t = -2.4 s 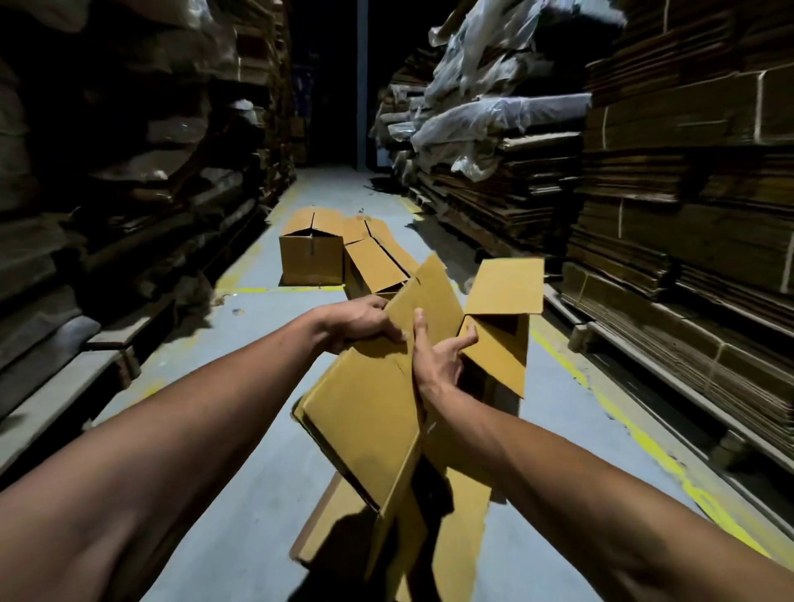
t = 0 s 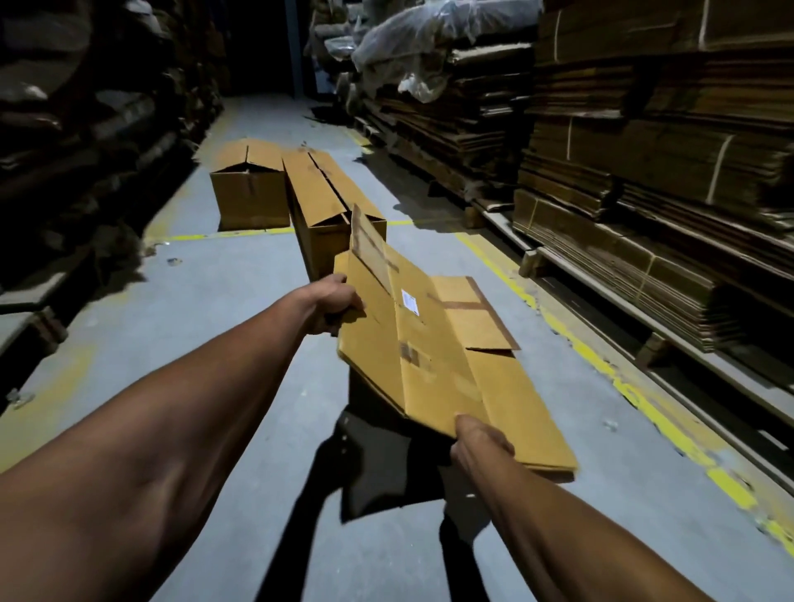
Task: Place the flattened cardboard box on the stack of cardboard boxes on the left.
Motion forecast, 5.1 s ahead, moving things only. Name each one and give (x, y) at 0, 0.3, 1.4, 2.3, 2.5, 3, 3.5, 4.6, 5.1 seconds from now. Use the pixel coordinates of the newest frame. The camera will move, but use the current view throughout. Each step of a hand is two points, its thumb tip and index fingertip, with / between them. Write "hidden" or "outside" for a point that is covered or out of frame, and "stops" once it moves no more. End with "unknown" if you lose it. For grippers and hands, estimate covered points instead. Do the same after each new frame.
flattened cardboard box with white label: (434, 350) (443, 325) (440, 288) (419, 67) outside outside hidden outside outside
left hand: (361, 306)/(357, 291) (349, 296)/(347, 296) (416, 292)/(421, 285) (381, 1)/(367, 22) outside unknown
right hand: (449, 418)/(461, 433) (500, 363)/(500, 366) (528, 308)/(532, 307) (547, 16)/(533, 22) outside unknown

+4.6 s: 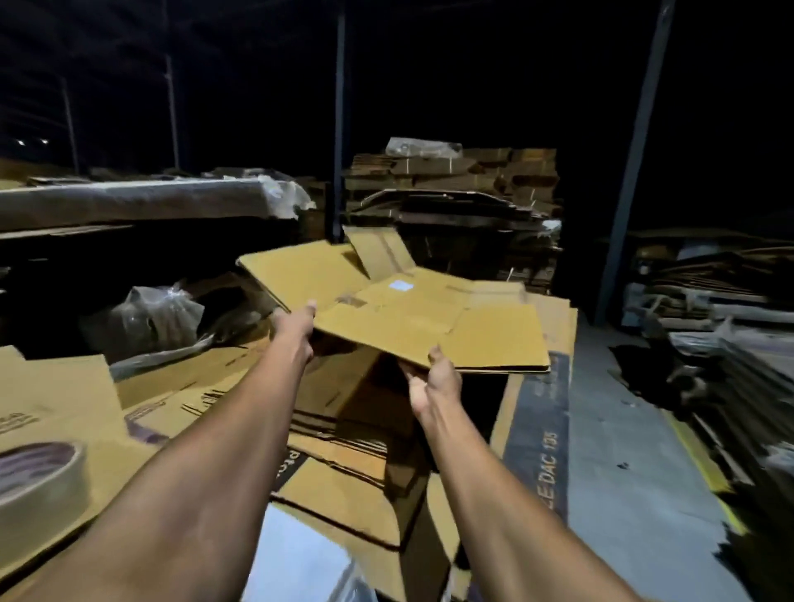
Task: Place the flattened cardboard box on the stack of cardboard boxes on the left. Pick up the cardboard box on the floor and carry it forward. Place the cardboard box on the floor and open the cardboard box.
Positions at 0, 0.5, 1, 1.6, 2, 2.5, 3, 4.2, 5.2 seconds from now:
flattened cardboard box with white label: (409, 308) (377, 339) (388, 348) (388, 348) hidden hidden hidden hidden hidden
left hand: (315, 305)/(300, 313) (282, 360)/(277, 359) (323, 353)/(315, 356) (741, 561)/(761, 566) outside outside outside unknown
right hand: (425, 346)/(427, 341) (358, 367)/(351, 381) (386, 393)/(374, 393) outside outside outside outside unknown

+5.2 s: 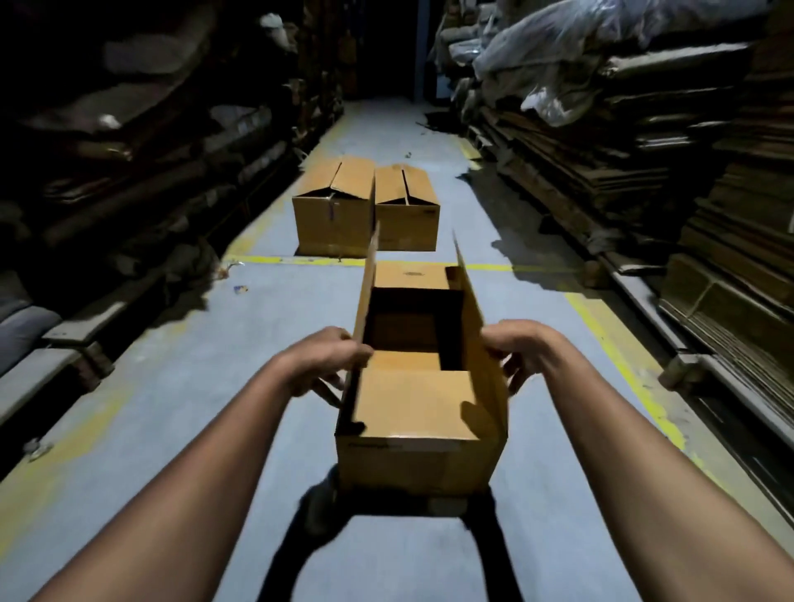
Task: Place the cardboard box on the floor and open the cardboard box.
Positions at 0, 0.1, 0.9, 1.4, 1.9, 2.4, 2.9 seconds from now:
long brown cardboard box: (419, 372) (417, 374) (413, 376) (404, 379) (405, 388) (402, 424) (407, 467)
left hand: (367, 353)/(359, 358) (322, 357)/(321, 354) (352, 395)/(335, 400) (347, 337)/(360, 358) (368, 461)/(368, 442) (346, 415)/(335, 383) (332, 424)/(323, 406)
right hand: (486, 356)/(486, 365) (520, 346)/(523, 336) (473, 387)/(492, 379) (431, 379)/(435, 386) (415, 465)/(410, 459) (483, 406)/(477, 377) (479, 417)/(489, 400)

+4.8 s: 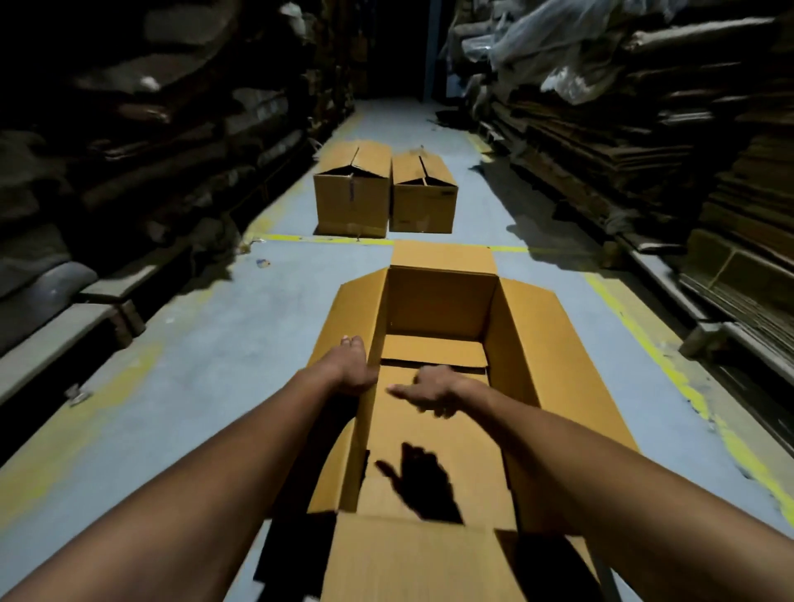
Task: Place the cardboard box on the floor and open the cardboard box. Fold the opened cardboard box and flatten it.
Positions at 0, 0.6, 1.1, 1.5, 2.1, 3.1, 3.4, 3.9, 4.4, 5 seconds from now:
long brown cardboard box: (434, 410) (454, 419) (379, 235) (432, 364) (468, 365) (469, 376) stops
left hand: (374, 374)/(354, 344) (336, 339)/(326, 348) (288, 147)/(272, 144) (453, 348)/(453, 295) (467, 392)/(443, 353) (471, 384)/(469, 355) (461, 394)/(474, 391) (480, 393)/(483, 392) (488, 403)/(472, 386) (487, 425)/(474, 413)
right hand: (389, 385)/(417, 405) (347, 415)/(348, 419) (445, 214)/(430, 240) (525, 398)/(514, 410) (506, 380)/(548, 388) (474, 379)/(505, 333) (475, 379)/(508, 334) (492, 383)/(513, 336) (481, 379)/(515, 336) (476, 381)/(508, 346)

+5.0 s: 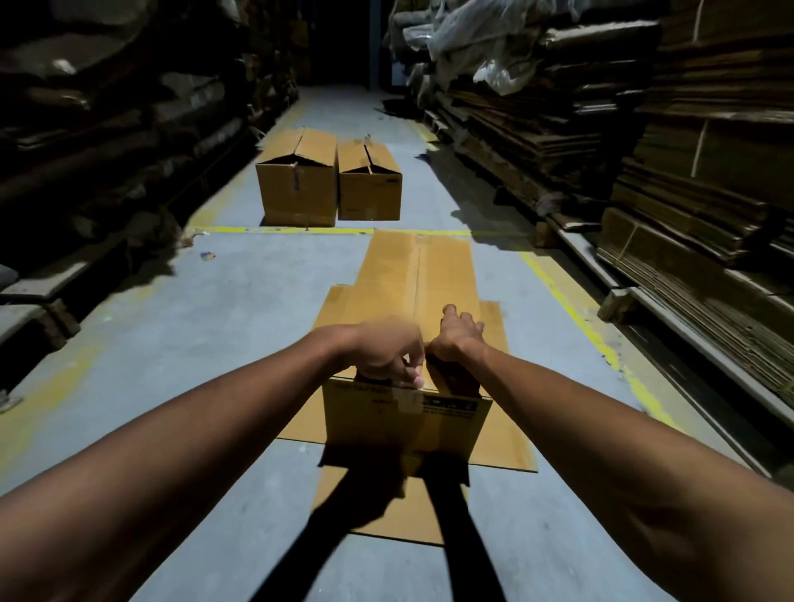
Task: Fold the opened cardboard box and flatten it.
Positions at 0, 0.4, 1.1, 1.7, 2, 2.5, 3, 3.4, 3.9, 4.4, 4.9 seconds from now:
long brown cardboard box: (412, 341) (412, 344) (414, 345) (400, 375) (402, 380) (397, 416) (399, 427) (398, 410) (397, 407) stops
left hand: (422, 381)/(412, 373) (412, 421)/(415, 416) (418, 365)/(378, 324) (402, 398)/(356, 352) (418, 355)/(364, 310) (400, 355)/(343, 339) (409, 324)/(359, 291) (407, 312)/(359, 280) (404, 310)/(360, 282) stops
right hand: (417, 349)/(445, 316) (413, 346)/(445, 319) (417, 346)/(464, 314) (401, 360)/(459, 317) (415, 340)/(460, 298) (417, 362)/(456, 356) (398, 321)/(432, 293) (396, 305)/(432, 284) (398, 300)/(406, 282) (401, 294)/(401, 292) (407, 276)/(407, 277)

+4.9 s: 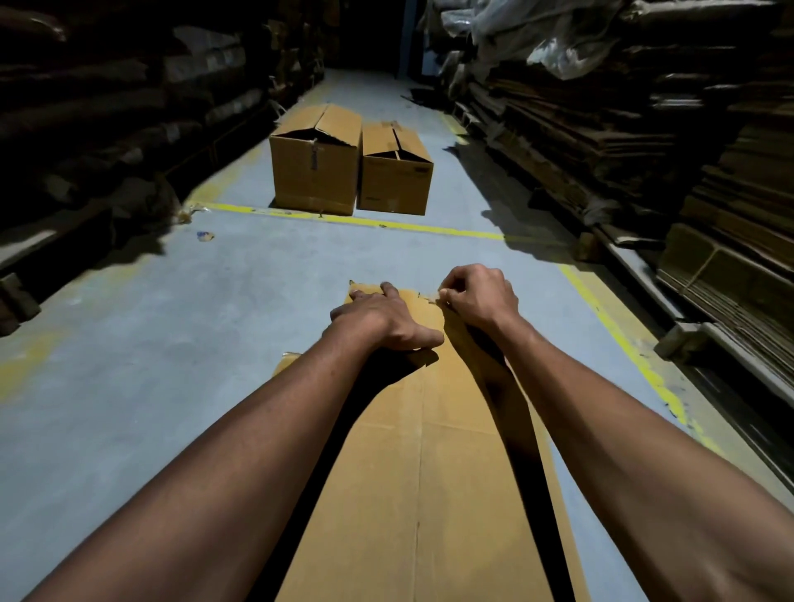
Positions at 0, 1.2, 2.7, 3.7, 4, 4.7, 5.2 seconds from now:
long brown cardboard box: (422, 457) (426, 444) (421, 478) (414, 568) (405, 551) (436, 498) (452, 480)
left hand: (434, 337)/(382, 284) (439, 340)/(384, 288) (440, 367)/(367, 308) (428, 413)/(374, 409) (349, 360)/(341, 387) (282, 366)/(278, 375) (322, 383)/(305, 399)
right hand: (445, 288)/(445, 290) (436, 275)/(442, 297) (433, 348)/(481, 317) (404, 512)/(473, 408) (472, 408)/(491, 367) (599, 366)/(599, 365) (558, 322)/(570, 303)

